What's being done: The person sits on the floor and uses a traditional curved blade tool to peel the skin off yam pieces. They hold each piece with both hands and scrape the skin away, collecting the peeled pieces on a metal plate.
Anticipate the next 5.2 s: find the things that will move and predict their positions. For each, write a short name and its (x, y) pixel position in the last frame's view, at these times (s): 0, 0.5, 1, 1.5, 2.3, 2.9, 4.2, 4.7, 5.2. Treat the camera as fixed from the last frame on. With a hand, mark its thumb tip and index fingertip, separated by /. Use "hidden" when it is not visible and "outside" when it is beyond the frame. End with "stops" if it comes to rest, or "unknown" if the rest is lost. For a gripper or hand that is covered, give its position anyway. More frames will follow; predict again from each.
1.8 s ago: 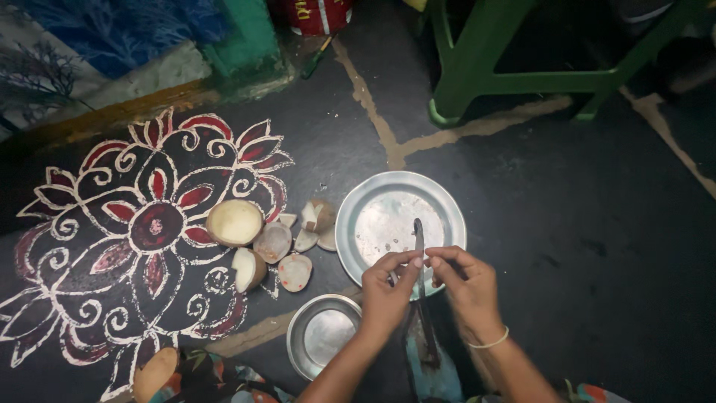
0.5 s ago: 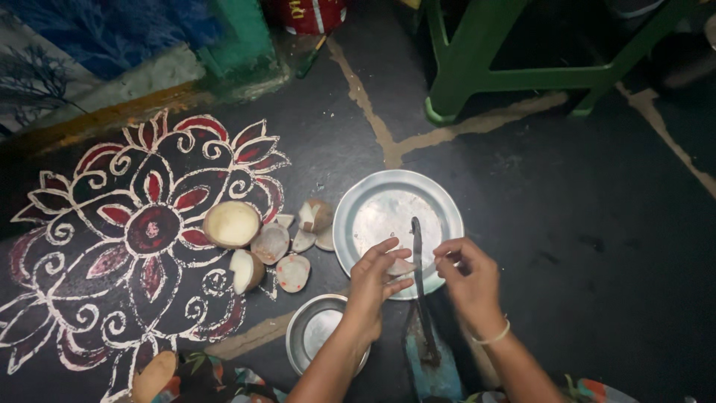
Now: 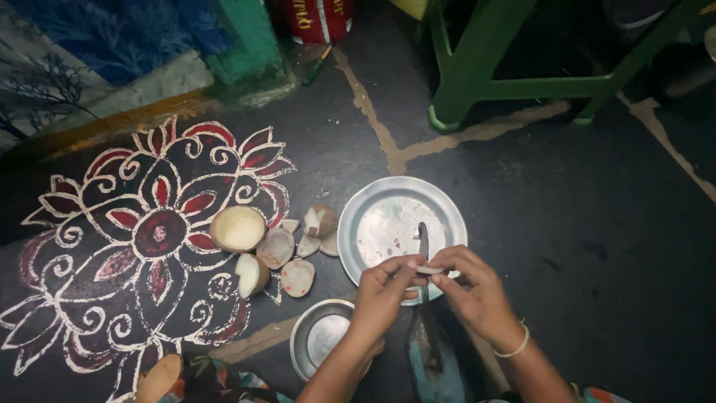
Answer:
small brown-skinned slice: (430, 269) (428, 267) (425, 276) (420, 281) (435, 270) (425, 264) (428, 261) (423, 280) (428, 260)
left hand: (414, 266)/(425, 260) (423, 272)/(422, 262) (409, 271)/(414, 272) (411, 276)/(413, 270) (431, 276)/(434, 270) (419, 266)/(420, 261) (425, 267)/(425, 260) (418, 278)/(417, 273) (423, 266)/(426, 259)
right hand: (434, 278)/(428, 267) (437, 266)/(429, 263) (443, 264)/(437, 264) (447, 263)/(437, 258) (447, 265)/(442, 264) (431, 268)/(427, 262) (433, 266)/(429, 257) (427, 272)/(423, 274) (433, 263)/(427, 256)

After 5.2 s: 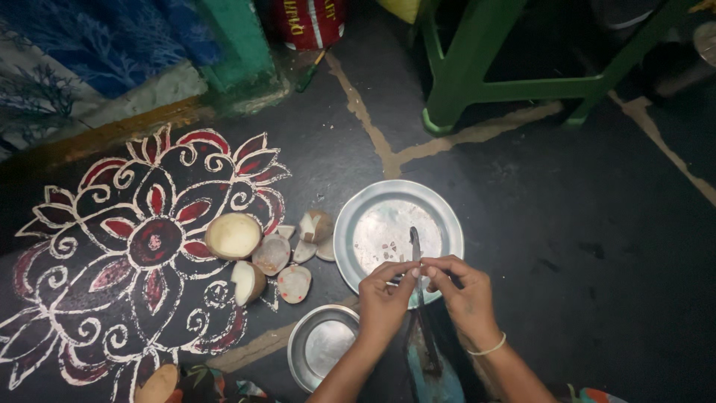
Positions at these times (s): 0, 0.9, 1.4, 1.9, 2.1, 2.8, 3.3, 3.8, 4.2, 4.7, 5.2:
small brown-skinned slice: (421, 265) (417, 269) (422, 270) (423, 269) (419, 270) (422, 267) (418, 281) (422, 268) (421, 267) (429, 279) (429, 267)
left hand: (416, 272)/(419, 264) (408, 273)/(409, 265) (418, 275)/(418, 268) (419, 274)/(421, 270) (416, 276)/(418, 273) (418, 273)/(418, 266) (410, 277)/(409, 273) (418, 272)/(417, 263) (418, 270)/(416, 266) (401, 282)/(399, 276) (383, 262)/(382, 252)
right hand: (426, 269)/(420, 261) (430, 272)/(423, 264) (427, 270)/(429, 261) (426, 267)/(423, 265) (425, 269)/(422, 270) (425, 268)/(422, 263) (421, 276)/(417, 276) (431, 266)/(424, 262) (424, 265)/(419, 266) (422, 279)/(417, 277) (419, 271)/(422, 262)

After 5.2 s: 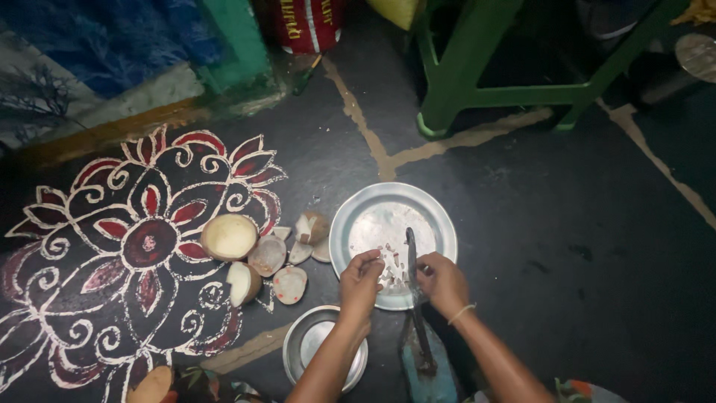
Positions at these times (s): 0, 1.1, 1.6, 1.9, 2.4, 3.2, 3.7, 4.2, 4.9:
left hand: (379, 265)/(378, 255) (420, 277)/(419, 275) (414, 272)/(415, 265) (417, 271)/(417, 267) (397, 279)/(394, 269) (413, 278)/(414, 263) (416, 276)/(417, 267) (413, 275)/(416, 274) (414, 271)/(417, 265)
right hand: (414, 273)/(417, 264) (431, 283)/(426, 274) (425, 274)/(421, 268) (422, 274)/(420, 269) (419, 283)/(416, 273) (421, 280)/(421, 271) (430, 275)/(424, 263) (424, 270)/(420, 267) (423, 270)/(419, 263)

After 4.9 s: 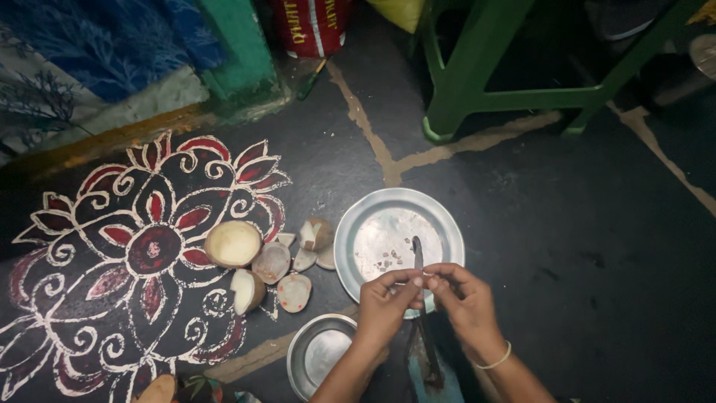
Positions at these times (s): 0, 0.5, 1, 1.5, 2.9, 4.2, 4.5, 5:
small brown-skinned slice: (425, 276) (421, 291) (438, 277) (425, 280) (427, 279) (430, 284) (425, 281) (422, 280)
left hand: (418, 281)/(422, 274) (418, 291)/(419, 290) (401, 282)/(408, 268) (418, 284)/(418, 279) (422, 281)/(424, 276) (426, 286)/(424, 280) (423, 283)/(421, 276) (417, 284)/(419, 281)
right hand: (428, 281)/(424, 273) (425, 289)/(421, 288) (438, 279)/(436, 271) (431, 281)/(428, 274) (430, 282)/(426, 275) (434, 281)/(427, 273) (428, 282)/(424, 274) (425, 280)/(421, 281)

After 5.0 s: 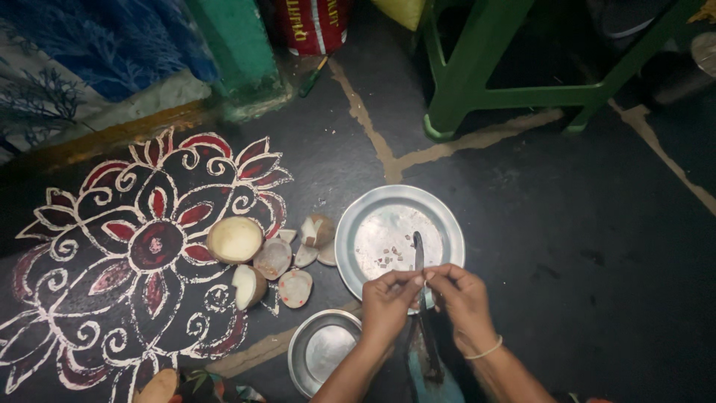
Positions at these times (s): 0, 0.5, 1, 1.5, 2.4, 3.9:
flat angular brown-skinned slice: (305, 255) (305, 255) (304, 256) (328, 246) (437, 281) (436, 308)
left hand: (419, 281)/(421, 279) (396, 281)/(402, 266) (312, 265)/(302, 251) (325, 248)/(326, 238) (424, 284)/(425, 277) (425, 304)/(423, 294)
right hand: (427, 278)/(423, 279) (423, 285)/(416, 277) (425, 281)/(419, 276) (434, 270)/(430, 263) (442, 281)/(436, 276) (471, 249)/(464, 260)

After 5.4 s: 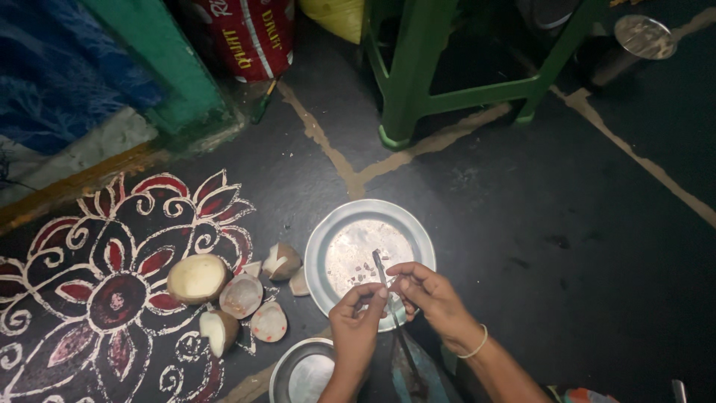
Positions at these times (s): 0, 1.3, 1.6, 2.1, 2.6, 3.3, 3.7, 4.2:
flat angular brown-skinned slice: (390, 288) (397, 294) (398, 295) (399, 299) (408, 290) (390, 289) (389, 289) (399, 285)
left hand: (384, 293)/(384, 288) (393, 303)/(392, 295) (390, 302)/(392, 296) (389, 304)/(388, 301) (360, 287)/(360, 280) (384, 296)/(386, 291) (382, 297)/(385, 299) (361, 292)/(369, 289)
right hand: (400, 282)/(387, 276) (404, 298)/(400, 282) (400, 296)/(392, 290) (402, 295)/(393, 296) (407, 290)/(397, 285) (396, 288)/(389, 285) (396, 288)/(392, 289) (400, 284)/(394, 280)

